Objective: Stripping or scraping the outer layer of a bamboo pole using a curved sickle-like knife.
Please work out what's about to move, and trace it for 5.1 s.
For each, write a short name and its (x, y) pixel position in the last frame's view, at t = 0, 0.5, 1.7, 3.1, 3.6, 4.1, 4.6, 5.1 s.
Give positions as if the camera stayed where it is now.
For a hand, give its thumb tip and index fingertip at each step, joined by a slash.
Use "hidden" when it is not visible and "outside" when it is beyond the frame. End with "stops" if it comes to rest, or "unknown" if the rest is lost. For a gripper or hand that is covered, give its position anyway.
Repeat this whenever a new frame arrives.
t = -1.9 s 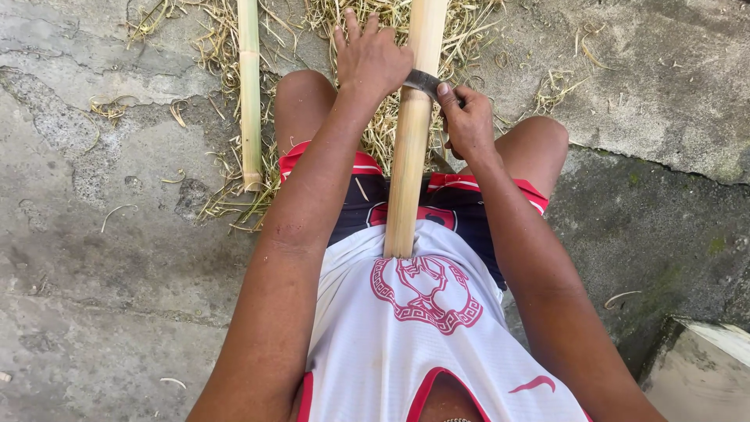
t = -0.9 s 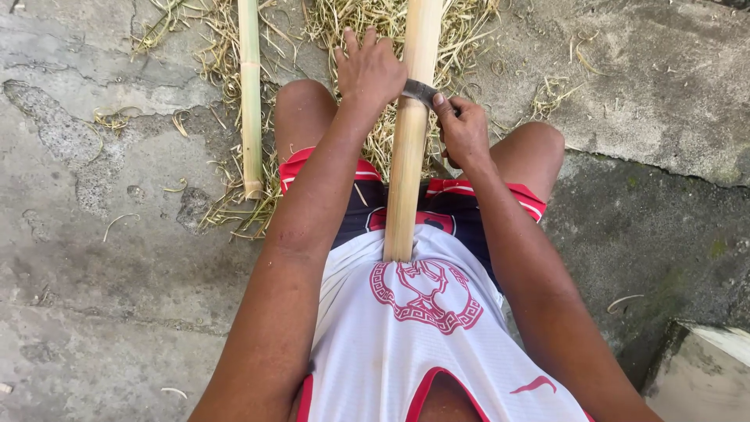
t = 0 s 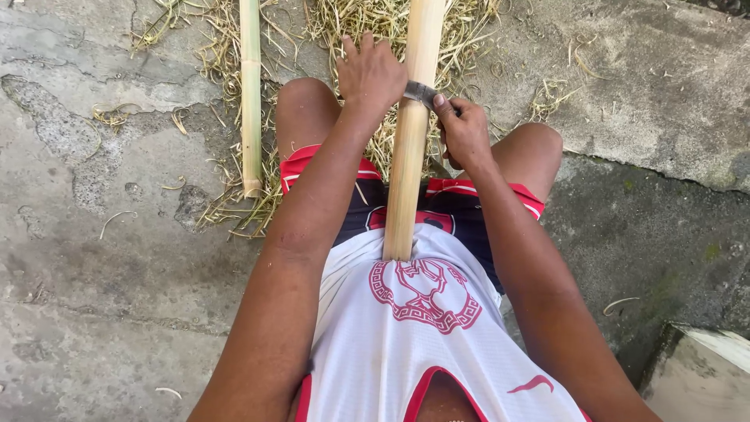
curved sickle knife: (429, 96) (429, 107) (426, 99) (509, 92) (498, 93) (512, 101) (505, 107) (441, 80)
left hand: (390, 66)/(382, 64) (393, 70)/(383, 64) (390, 72)/(385, 79) (414, 101)/(418, 112) (429, 126)/(428, 116) (437, 100)/(429, 109) (416, 123)/(428, 130) (400, 60)/(373, 19)
right hand: (438, 96)/(438, 124) (438, 106)/(440, 136) (436, 98)/(447, 126) (516, 109)/(494, 128) (506, 106)/(485, 126) (520, 113)/(498, 132) (513, 116)/(493, 134) (456, 86)/(454, 112)

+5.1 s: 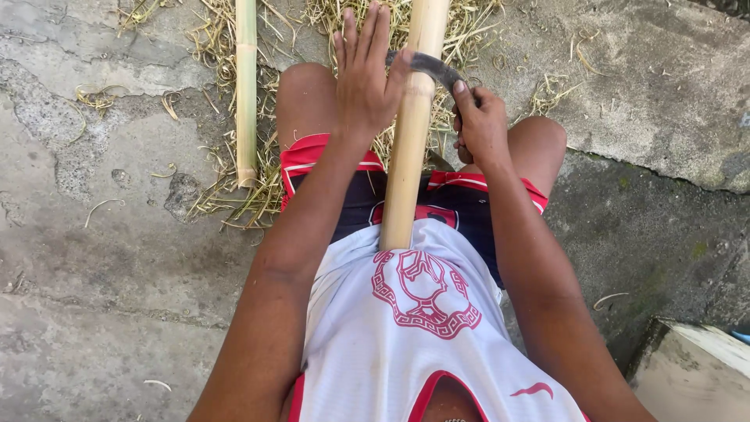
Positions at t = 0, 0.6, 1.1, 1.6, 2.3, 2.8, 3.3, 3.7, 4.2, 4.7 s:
curved sickle knife: (445, 75) outside outside outside (460, 0) (458, 32) (452, 67) (447, 139) outside (467, 3)
left hand: (404, 52)/(378, 8) outside unknown
right hand: (460, 82)/(457, 108) outside outside outside (474, 20)/outside (472, 53)/(472, 23) (466, 90)/(467, 59) (467, 150)/(459, 126) (490, 4)/outside (482, 22)/outside

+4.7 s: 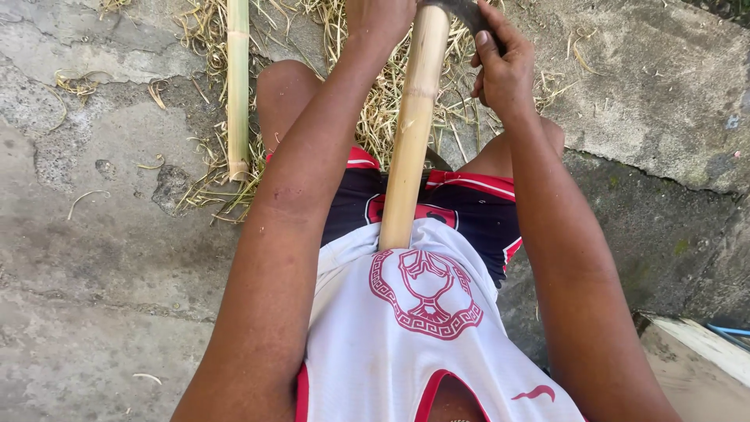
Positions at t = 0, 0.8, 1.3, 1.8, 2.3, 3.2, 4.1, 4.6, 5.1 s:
curved sickle knife: (464, 11) (443, 147) (450, 38) (435, 151) (518, 112) (495, 95) (501, 68) (544, 112) (540, 124)
left hand: outside/(404, 1) (387, 120)/(383, 133) (408, 24)/(400, 23) (382, 135)/(378, 139) (378, 80)/(353, 64) (429, 104)/(425, 114) (442, 74)/(429, 71) (451, 12)/outside (430, 83)/(432, 85)
right hand: (480, 34)/(481, 4) (461, 162)/(452, 141) (466, 68)/(468, 33) (461, 161)/(450, 136) (527, 143)/(529, 122) (504, 121)/(488, 118) (508, 99)/(494, 96) (542, 149)/(531, 144) (540, 157)/(529, 151)

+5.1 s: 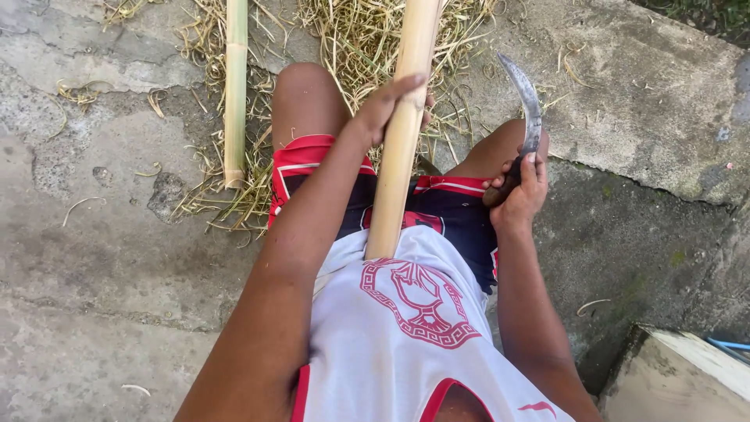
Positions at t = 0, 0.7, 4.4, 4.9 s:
pale scraped bamboo pole: (403, 127) (397, 124) (430, 35) (430, 35)
curved sickle knife: (533, 123) (464, 87) (471, 36) (423, 118)
left hand: (422, 81)/(426, 84) (430, 105)/(408, 95) unknown
right hand: (534, 156)/(522, 150) (475, 104)/(470, 109) (460, 24)/(455, 38) (447, 104)/(450, 113)

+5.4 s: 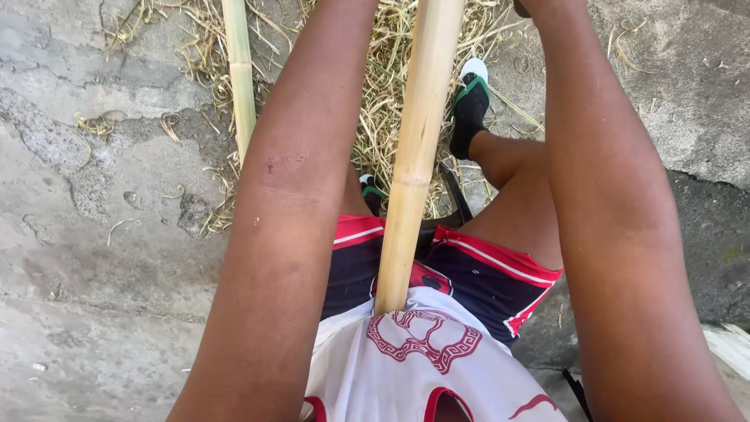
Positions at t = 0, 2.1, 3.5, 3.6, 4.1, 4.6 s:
curved sickle knife: hidden outside outside outside (429, 178) (439, 135)
right hand: outside/(511, 4) (483, 13)/(481, 32) outside/(476, 3) (478, 7)/(473, 24) (459, 161)/(460, 161) outside

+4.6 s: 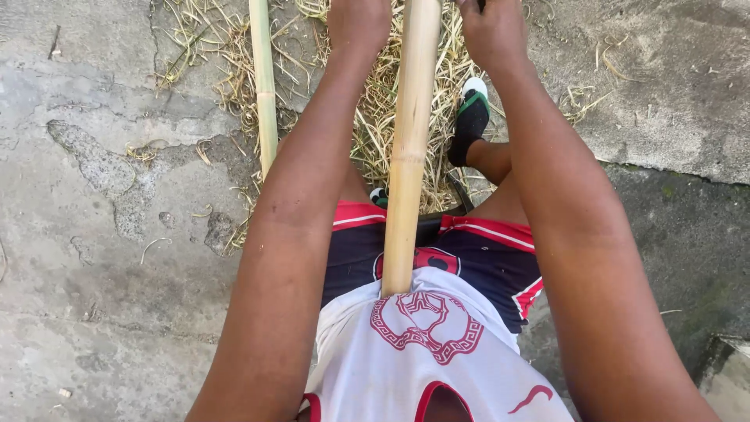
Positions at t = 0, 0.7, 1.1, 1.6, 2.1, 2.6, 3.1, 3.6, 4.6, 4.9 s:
pale scraped bamboo pole: (410, 143) (410, 143) (410, 143) (410, 143) (419, 111) (378, 188) (393, 177) (388, 185) (420, 154) (412, 151)
curved sickle knife: (431, 162) (439, 101) (436, 149) (495, 162) (525, 161) (518, 158) (521, 147) (518, 141) (510, 144) (503, 143)
left hand: outside (386, 97)/(386, 99) (383, 145)/(384, 148) (375, 177)/(360, 155) (438, 156)/(418, 150) (347, 205)/(378, 215) (374, 202)/(398, 196) (365, 197)/(410, 165) (443, 122)/(439, 123) (438, 118)/(426, 110)
right hand: outside (459, 107)/(465, 113) (454, 160)/(462, 161) (495, 196)/(488, 205) (528, 183)/(505, 186) (522, 177)/(499, 181) (521, 167)/(504, 169) (517, 164)/(501, 167) (512, 160)/(496, 165) (501, 161)/(491, 167)

